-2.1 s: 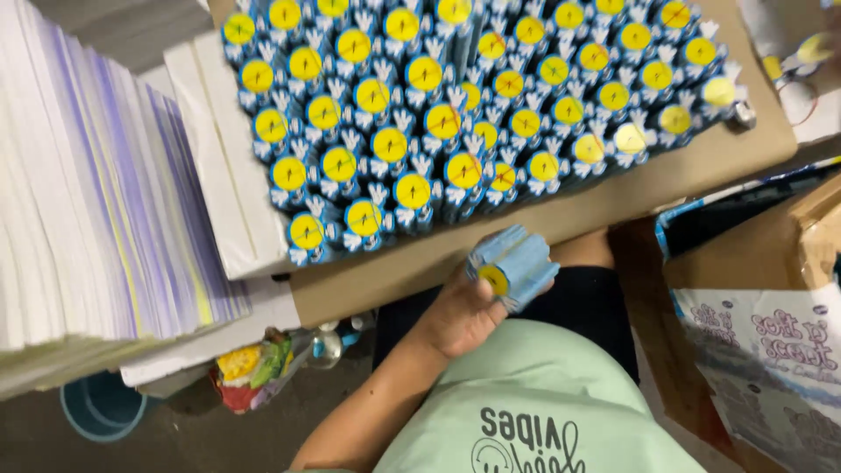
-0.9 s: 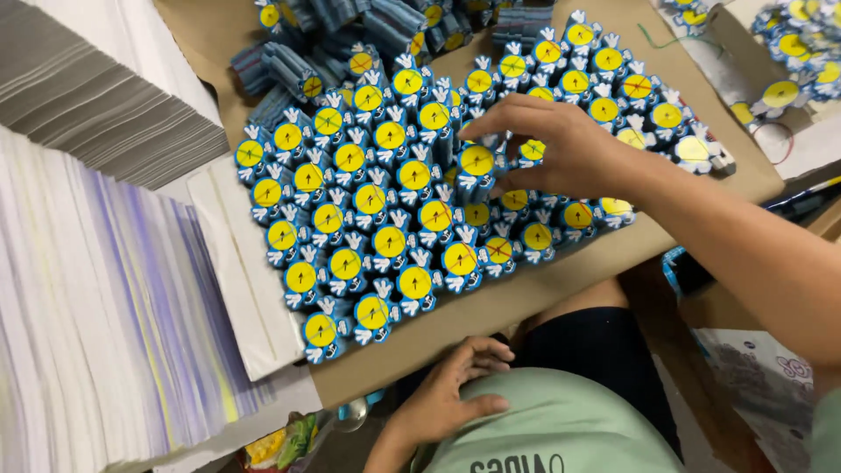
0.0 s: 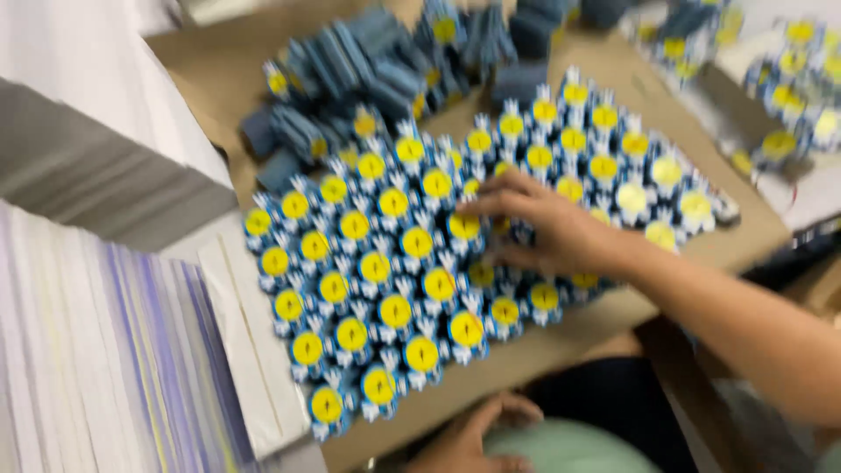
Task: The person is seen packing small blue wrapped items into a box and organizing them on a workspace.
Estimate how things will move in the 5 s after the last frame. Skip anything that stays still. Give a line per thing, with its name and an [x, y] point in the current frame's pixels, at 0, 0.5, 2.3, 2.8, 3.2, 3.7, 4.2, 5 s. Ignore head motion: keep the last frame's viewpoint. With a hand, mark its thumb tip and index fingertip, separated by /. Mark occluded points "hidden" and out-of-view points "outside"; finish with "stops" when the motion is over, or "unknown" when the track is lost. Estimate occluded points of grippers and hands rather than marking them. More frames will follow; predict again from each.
blue bundle of clock-character cutouts: [464, 225] [467, 221] [448, 189] stops
blue bundle of clock-character cutouts: hidden hidden hidden hidden hidden [491, 373] [468, 364] [462, 363]
left hand: [528, 464]/[532, 411] [533, 460]/[536, 407] [600, 447]/[611, 394] [623, 451]/[623, 399] [588, 443]/[609, 380] [488, 405]/[472, 356] [454, 393]/[437, 343] [457, 388]/[440, 349]
right hand: [492, 251]/[463, 208] [492, 252]/[483, 194] unknown

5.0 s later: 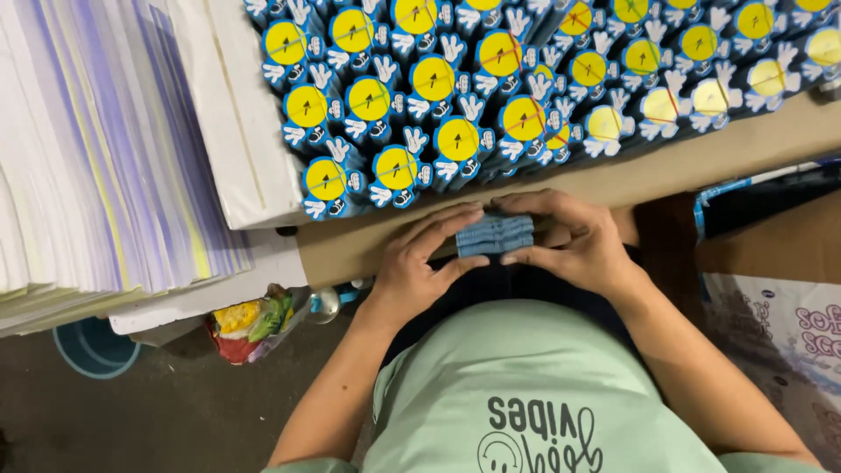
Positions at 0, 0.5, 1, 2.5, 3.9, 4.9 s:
blue bundle of clock-character cutouts: [494, 235] [494, 237] [491, 236] [486, 236] [500, 261] [564, 64]
left hand: [483, 260]/[477, 212] [484, 260]/[480, 219] [477, 262]/[473, 215] [468, 249]/[463, 218] [473, 249]/[483, 222] [509, 258]/[535, 241]
right hand: [511, 257]/[513, 209] [504, 258]/[502, 218] [497, 260]/[493, 213] [490, 252]/[491, 218] [531, 331]/[526, 224] [564, 116]/[586, 22]

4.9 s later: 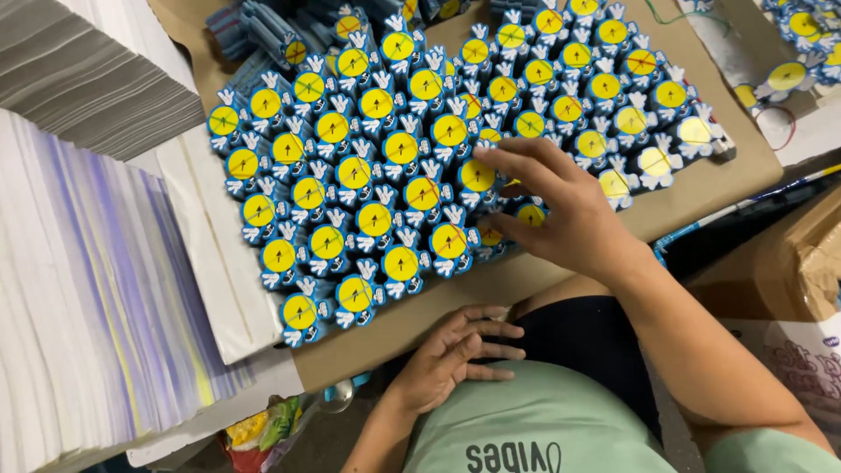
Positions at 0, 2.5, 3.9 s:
left hand: [477, 336]/[501, 312] [614, 357]/[629, 327] [482, 361]/[459, 300]
right hand: [488, 216]/[479, 155] outside [498, 335]/[487, 308]

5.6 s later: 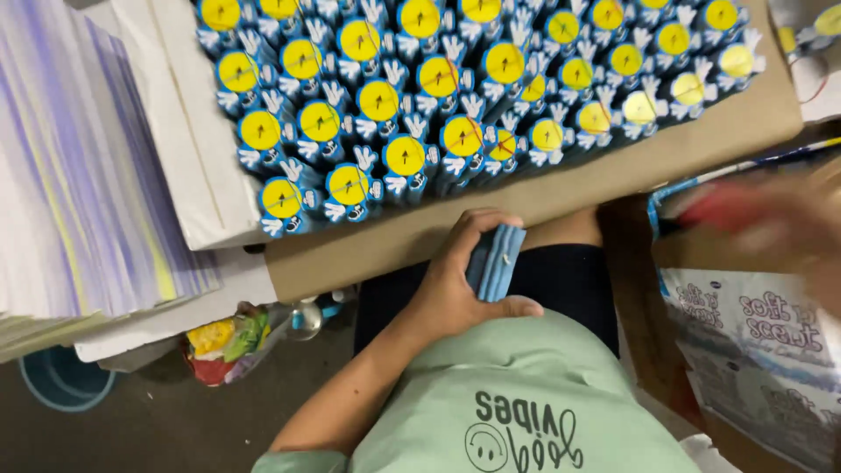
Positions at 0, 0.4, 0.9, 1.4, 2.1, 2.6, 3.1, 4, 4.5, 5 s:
blue bundle of clock-character cutouts: [497, 263] [504, 268] [501, 269] [503, 272] [496, 289] [493, 295] [498, 291] [539, 278] [484, 295] [464, 276]
red utility knife: [716, 208] [568, 269] [575, 256] [624, 208] [758, 35] [791, 47] stops
left hand: [539, 317]/[514, 227] [547, 322]/[525, 230] [542, 325]/[526, 236] [536, 326]/[523, 242] [519, 344]/[524, 262] [499, 337]/[490, 266] [505, 333]/[508, 259] [530, 296]/[536, 268] [482, 307]/[484, 281] [463, 299]/[460, 271]
right hand: [725, 271]/[703, 245] [599, 279]/[598, 256] [609, 264]/[606, 239] [652, 222]/[656, 202] [774, 61]/[780, 33] [803, 107]/[814, 72] [516, 321]/[519, 285] [829, 248]/outside outside [549, 241]/[564, 211]

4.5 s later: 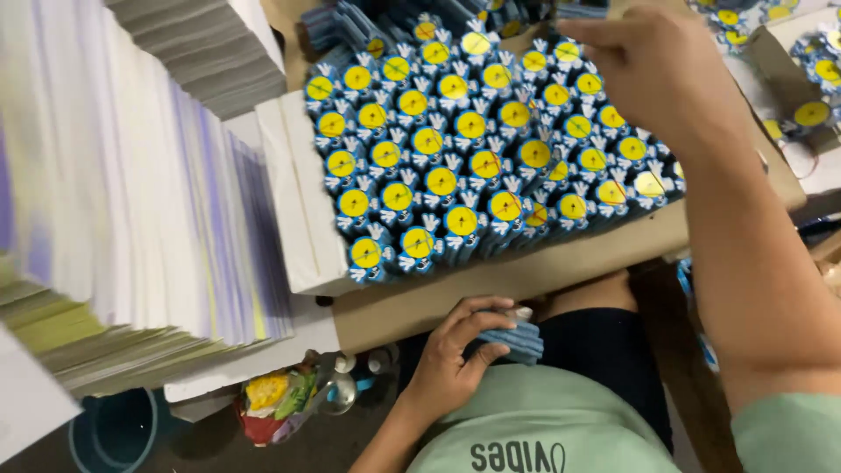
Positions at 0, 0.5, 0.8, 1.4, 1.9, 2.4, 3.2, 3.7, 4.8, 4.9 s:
blue bundle of clock-character cutouts: [513, 339] [494, 325] [500, 317] [490, 299] [493, 298] [494, 295] [486, 289] [494, 285] [481, 296] [483, 301]
left hand: [511, 350]/[511, 326] [494, 345]/[490, 320] [497, 332]/[492, 307] [481, 316]/[477, 287] [488, 317]/[482, 292] [485, 317]/[481, 290] [475, 307]/[450, 262] [480, 312]/[458, 268] [475, 321]/[464, 282] [476, 324]/[467, 284]
right hand: [591, 45]/[574, 28] [565, 290]/[573, 264] [509, 338]/[504, 300] [506, 313]/[503, 286] [505, 312]/[501, 284] [506, 313]/[503, 284] [503, 324]/[496, 268] [502, 314]/[502, 257] [491, 316]/[483, 279] [490, 319]/[483, 282]

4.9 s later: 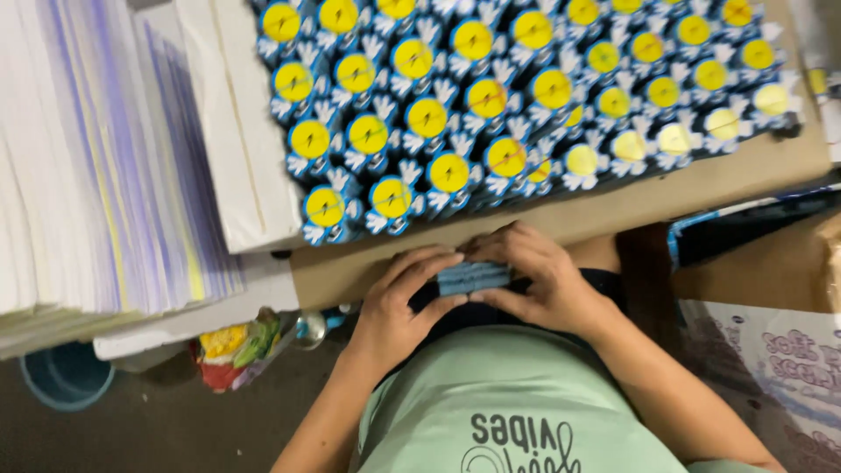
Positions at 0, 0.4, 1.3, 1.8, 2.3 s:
blue bundle of clock-character cutouts: [473, 277] [485, 285] [575, 164] [566, 163] [563, 168]
left hand: [462, 301]/[457, 256] [473, 307]/[468, 265] [514, 310]/[513, 274] [517, 312]/[520, 284] [517, 314]/[521, 289]
right hand: [478, 297]/[475, 256] [490, 308]/[490, 266] [563, 199]/[608, 114] [548, 211]/[585, 120] [559, 208]/[592, 137]

